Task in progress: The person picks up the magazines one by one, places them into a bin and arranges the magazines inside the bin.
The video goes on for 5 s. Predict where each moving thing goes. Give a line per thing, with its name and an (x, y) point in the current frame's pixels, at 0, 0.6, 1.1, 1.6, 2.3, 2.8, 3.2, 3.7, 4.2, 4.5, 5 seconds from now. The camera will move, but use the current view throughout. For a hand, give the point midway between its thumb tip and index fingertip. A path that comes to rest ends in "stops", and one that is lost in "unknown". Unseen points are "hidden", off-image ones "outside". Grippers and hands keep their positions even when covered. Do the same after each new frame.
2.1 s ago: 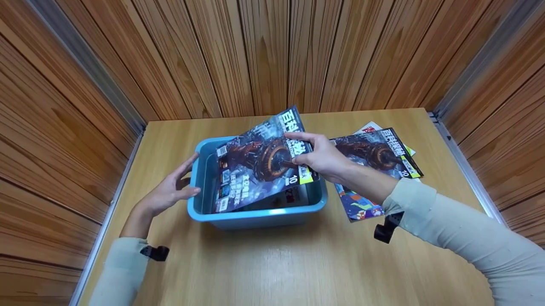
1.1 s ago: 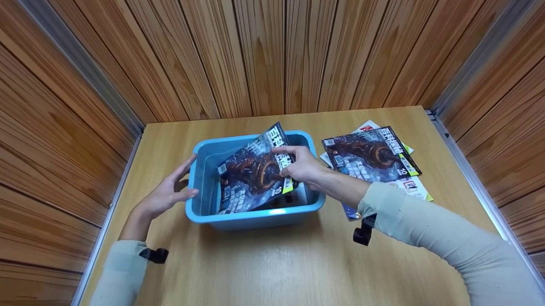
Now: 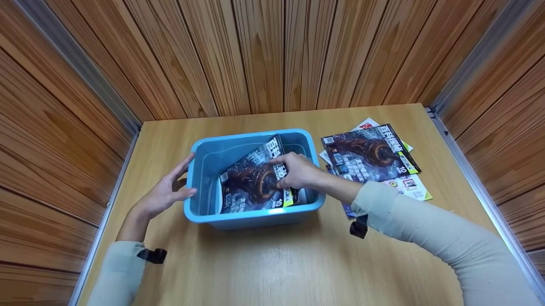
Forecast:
right hand: (276, 174) (276, 177) (284, 173) (286, 172) (285, 159) (293, 149) (306, 143) (323, 137) (347, 141) (361, 140) (382, 134)

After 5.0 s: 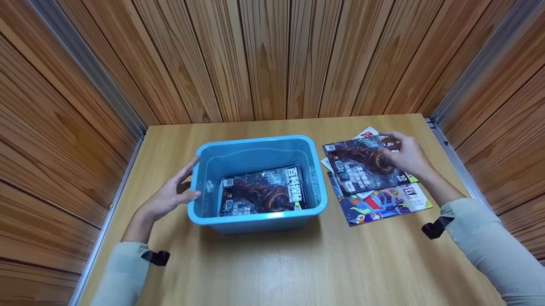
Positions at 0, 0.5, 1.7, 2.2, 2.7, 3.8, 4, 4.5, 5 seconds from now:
right hand: (383, 142) (392, 139) (395, 152) (396, 158) (395, 161) (394, 166) (395, 165) stops

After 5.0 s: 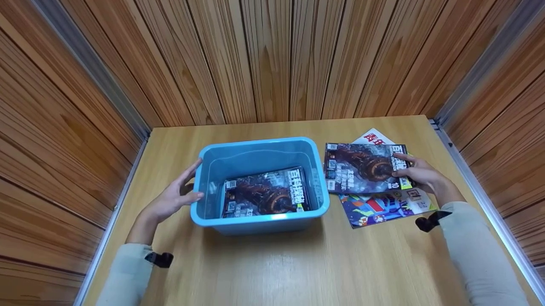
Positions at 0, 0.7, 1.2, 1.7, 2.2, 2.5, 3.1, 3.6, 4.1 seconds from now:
dark magazine with a rust-colored machine on its cover: (368, 168) (367, 168) (366, 164) (365, 164) (369, 157) stops
left hand: (205, 175) (206, 178) (206, 177) (207, 181) (207, 185) (211, 190) (216, 196) (228, 196) (241, 189)

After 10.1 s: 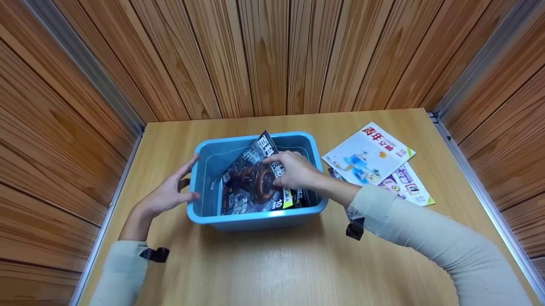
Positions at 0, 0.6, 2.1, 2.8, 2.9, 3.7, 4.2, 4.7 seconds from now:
dark magazine with a rust-colored machine on its cover: (253, 180) (258, 180) (263, 190) stops
right hand: (271, 173) (277, 177) (288, 162) (296, 156) (299, 154) (333, 148) (348, 150) (363, 148)

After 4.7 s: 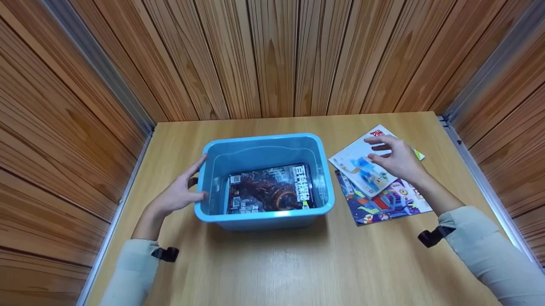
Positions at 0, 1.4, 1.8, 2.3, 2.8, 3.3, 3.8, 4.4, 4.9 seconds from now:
right hand: (370, 150) (389, 142) (395, 144) (398, 148) (398, 154) (397, 156) (395, 162) (400, 158) (406, 169)

